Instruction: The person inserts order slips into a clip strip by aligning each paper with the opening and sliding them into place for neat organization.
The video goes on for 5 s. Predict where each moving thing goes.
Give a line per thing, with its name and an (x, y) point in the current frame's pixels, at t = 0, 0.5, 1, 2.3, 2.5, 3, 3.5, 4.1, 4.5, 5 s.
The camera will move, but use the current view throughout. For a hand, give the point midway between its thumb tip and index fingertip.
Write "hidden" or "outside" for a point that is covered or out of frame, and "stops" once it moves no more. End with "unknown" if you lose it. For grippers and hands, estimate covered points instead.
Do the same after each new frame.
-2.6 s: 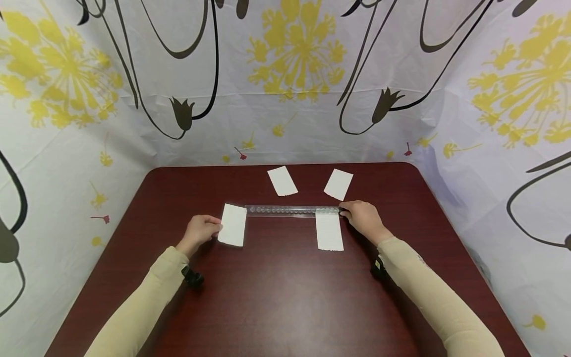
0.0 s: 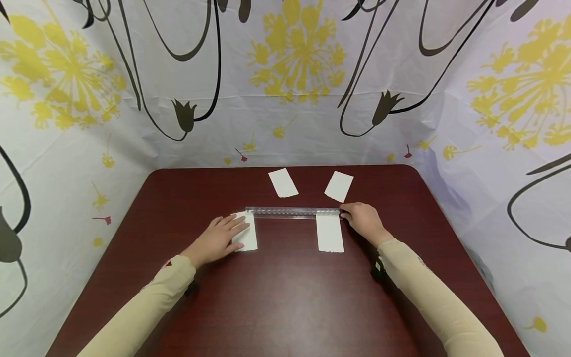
white paper order slip: (244, 231) (244, 231) (245, 230) (250, 230) (250, 230) (251, 230) (252, 230) (254, 230) stops

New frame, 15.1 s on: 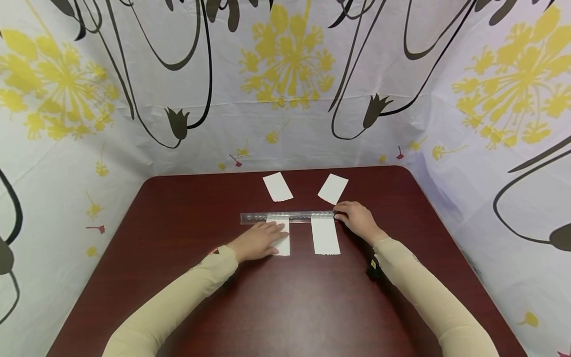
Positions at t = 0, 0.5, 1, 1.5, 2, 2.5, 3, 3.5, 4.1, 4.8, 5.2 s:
white paper order slip: (278, 235) (278, 235) (279, 235) (282, 234) (285, 234) (287, 234) (290, 234) (293, 234) (295, 234) (299, 234) (302, 233)

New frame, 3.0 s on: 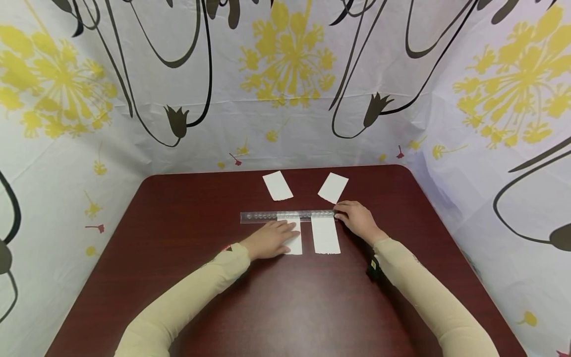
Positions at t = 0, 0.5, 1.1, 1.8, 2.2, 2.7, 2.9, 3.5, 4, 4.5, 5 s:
white paper order slip: (290, 233) (293, 233) (295, 233) (300, 234) stops

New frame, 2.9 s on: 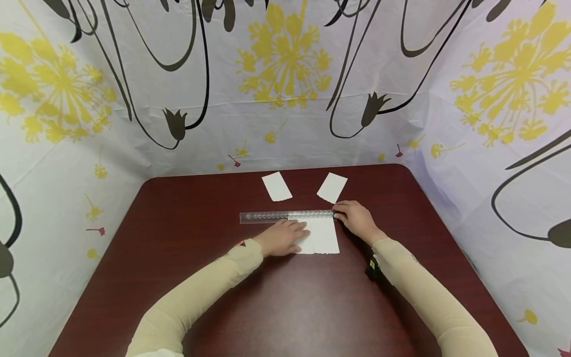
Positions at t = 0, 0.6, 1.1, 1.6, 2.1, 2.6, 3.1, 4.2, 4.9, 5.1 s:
left hand: (311, 240) (302, 210) (286, 194) (282, 192) (280, 189) (273, 187) stops

